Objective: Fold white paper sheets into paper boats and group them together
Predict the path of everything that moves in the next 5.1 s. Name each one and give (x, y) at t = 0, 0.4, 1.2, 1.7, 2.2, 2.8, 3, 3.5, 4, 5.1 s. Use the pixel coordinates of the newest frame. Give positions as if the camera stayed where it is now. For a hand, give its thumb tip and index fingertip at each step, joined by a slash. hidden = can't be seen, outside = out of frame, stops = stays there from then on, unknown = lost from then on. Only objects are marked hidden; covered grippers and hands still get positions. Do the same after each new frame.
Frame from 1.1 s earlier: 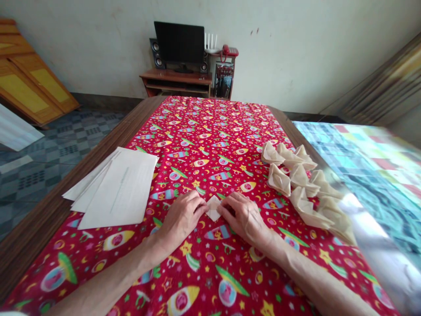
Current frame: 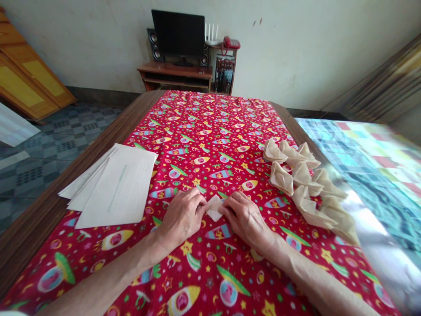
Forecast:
white folded paper boat: (214, 208) (214, 208) (213, 198) (215, 206) (214, 207) (213, 208) (213, 208) (213, 207) (216, 211) (219, 209)
left hand: (207, 205)/(204, 210) (206, 205)/(203, 208) (205, 195)/(205, 198) (213, 206)/(215, 204) (206, 204)/(204, 208) (208, 203)/(200, 206) (207, 204)/(201, 207) (207, 196)/(205, 198) (217, 202)/(218, 203) (216, 198)/(216, 202)
right hand: (223, 208)/(226, 214) (222, 207)/(228, 210) (216, 213)/(216, 218) (223, 206)/(219, 207) (222, 205)/(223, 210) (217, 204)/(223, 209) (220, 205)/(225, 208) (223, 208)/(224, 212) (220, 203)/(219, 207) (225, 202)/(220, 205)

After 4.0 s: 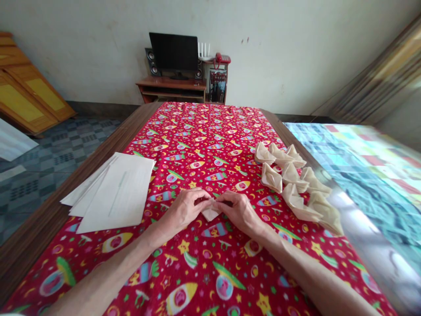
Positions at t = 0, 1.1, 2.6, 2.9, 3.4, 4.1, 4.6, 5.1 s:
white folded paper boat: (211, 211) (213, 208) (213, 195) (214, 193) (212, 197) (214, 200) (211, 205) (208, 206)
left hand: (211, 202)/(213, 203) (210, 197)/(211, 202) (199, 189)/(200, 192) (194, 188)/(195, 191) (192, 192)/(194, 191) (212, 196)/(209, 198) (209, 204)/(203, 206) (205, 205)/(204, 195)
right hand: (214, 203)/(214, 207) (218, 201)/(214, 204) (225, 195)/(223, 198) (233, 187)/(231, 192) (231, 192)/(232, 196) (230, 194)/(231, 198) (217, 199)/(218, 201) (217, 202)/(219, 204)

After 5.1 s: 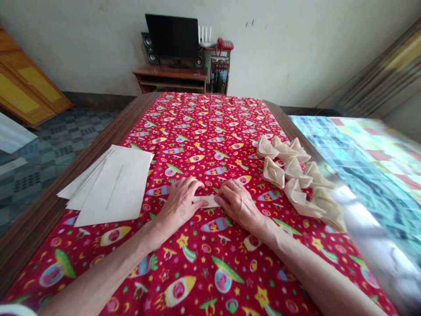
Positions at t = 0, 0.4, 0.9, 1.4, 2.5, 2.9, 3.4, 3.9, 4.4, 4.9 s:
white folded paper boat: (207, 201) (211, 201) (210, 202) (209, 201) (216, 196) (213, 195) (212, 194) (208, 211) (214, 212) (215, 207)
left hand: (205, 200)/(203, 189) (203, 204)/(218, 194) (177, 216)/(205, 206) (197, 204)/(206, 193) (207, 192)/(208, 191) (202, 189)/(206, 190) (205, 191)/(198, 172) (205, 200)/(203, 173) (208, 204)/(211, 182) (214, 202)/(216, 190)
right hand: (217, 197)/(219, 199) (218, 209)/(211, 205) (226, 214)/(219, 209) (225, 211)/(219, 205) (228, 199)/(222, 200) (226, 199)/(222, 198) (227, 203)/(223, 202) (216, 203)/(213, 202) (223, 206)/(222, 212) (217, 217)/(214, 218)

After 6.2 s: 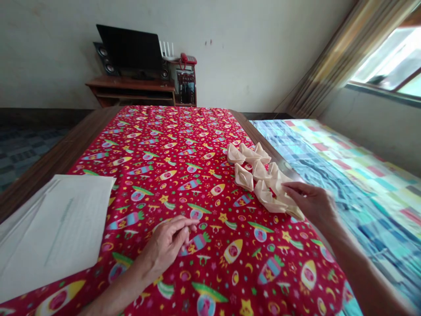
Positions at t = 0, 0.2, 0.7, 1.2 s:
left hand: (189, 227)/(200, 224) (190, 227)/(201, 225) (207, 234)/(223, 232) (261, 204)/(261, 207)

